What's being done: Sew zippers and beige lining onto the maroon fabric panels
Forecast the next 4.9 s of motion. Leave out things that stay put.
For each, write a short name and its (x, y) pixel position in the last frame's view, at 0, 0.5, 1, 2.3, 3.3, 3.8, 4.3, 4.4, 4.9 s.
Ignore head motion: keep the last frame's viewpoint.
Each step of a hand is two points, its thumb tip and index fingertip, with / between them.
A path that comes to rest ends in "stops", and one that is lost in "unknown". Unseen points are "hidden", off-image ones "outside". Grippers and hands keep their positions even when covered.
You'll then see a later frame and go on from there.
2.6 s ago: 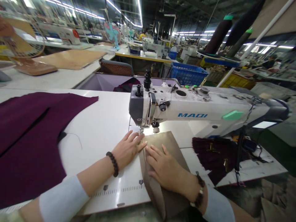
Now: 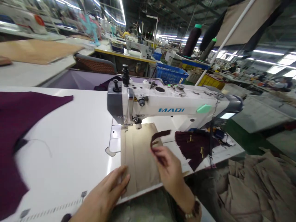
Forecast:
beige lining piece: (140, 157) (145, 158) (144, 160) (149, 166) (149, 148) (151, 148) stops
maroon zipper with gold pull: (154, 142) (127, 161) (127, 164) (128, 176) (128, 162) stops
maroon fabric panel with slit: (12, 142) (12, 142) (12, 142) (12, 142) (12, 142) outside outside outside outside
left hand: (121, 189)/(133, 174) (124, 188)/(126, 191) (123, 192)/(129, 194) (122, 155)/(125, 145) outside/(1, 182) (0, 182)/(4, 178) outside outside outside
right hand: (162, 158)/(156, 155) (131, 153)/(125, 150) (130, 149)/(124, 139) (131, 157)/(124, 145) (129, 152)/(125, 139) stops

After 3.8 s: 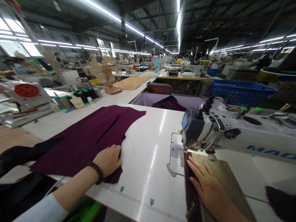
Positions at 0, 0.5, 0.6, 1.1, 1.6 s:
beige lining piece: (223, 188) (224, 191) (223, 191) (223, 190) (224, 196)
maroon fabric panel with slit: (92, 142) (93, 143) (93, 143) (93, 141) (100, 150)
left hand: (119, 156)/(120, 155) (100, 137)/(100, 135) (105, 136)/(104, 135) (117, 142)/(120, 139) (144, 130)/(144, 132)

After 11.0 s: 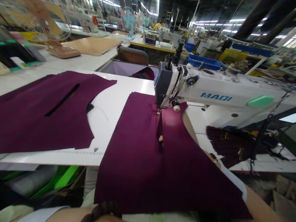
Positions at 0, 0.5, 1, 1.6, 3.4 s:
maroon fabric panel with slit: hidden (159, 158) (147, 127) (146, 122) (149, 119)

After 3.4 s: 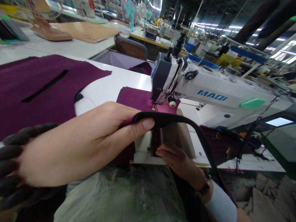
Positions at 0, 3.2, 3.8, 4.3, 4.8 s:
beige lining piece: (177, 137) hidden hidden (182, 122) (183, 127)
maroon zipper with gold pull: (155, 137) hidden (156, 128) (156, 127) (155, 126)
maroon fabric panel with slit: (141, 110) (151, 151) (151, 151) (149, 148) (146, 141)
left hand: (157, 123)/(144, 134) (143, 164)/(156, 150) (147, 171)/(157, 154) (150, 170)/(157, 156) (147, 172)/(157, 156)

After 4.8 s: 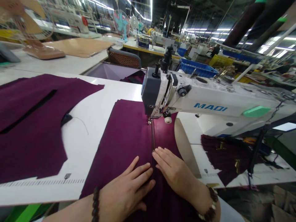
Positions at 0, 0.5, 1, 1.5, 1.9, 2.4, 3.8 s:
beige lining piece: (184, 145) (184, 144) (183, 142) (180, 135) (179, 130) (178, 127) (179, 126)
maroon zipper with gold pull: (153, 143) (153, 143) (153, 142) (153, 136) (152, 131) (152, 128) (151, 128)
maroon fabric panel with slit: (143, 163) (141, 157) (141, 155) (142, 150) (142, 144) (141, 136) (139, 137)
left hand: (147, 206)/(157, 182) (146, 205)/(157, 181) (146, 200)/(156, 177) (146, 179)/(155, 162) (144, 162)/(152, 150) (146, 148)/(152, 140) (150, 154)/(154, 138)
right hand: (161, 164)/(153, 154) (163, 165)/(154, 155) (162, 164)/(154, 154) (159, 152)/(153, 143) (157, 142)/(152, 133) (156, 132)/(152, 124) (155, 129)/(153, 123)

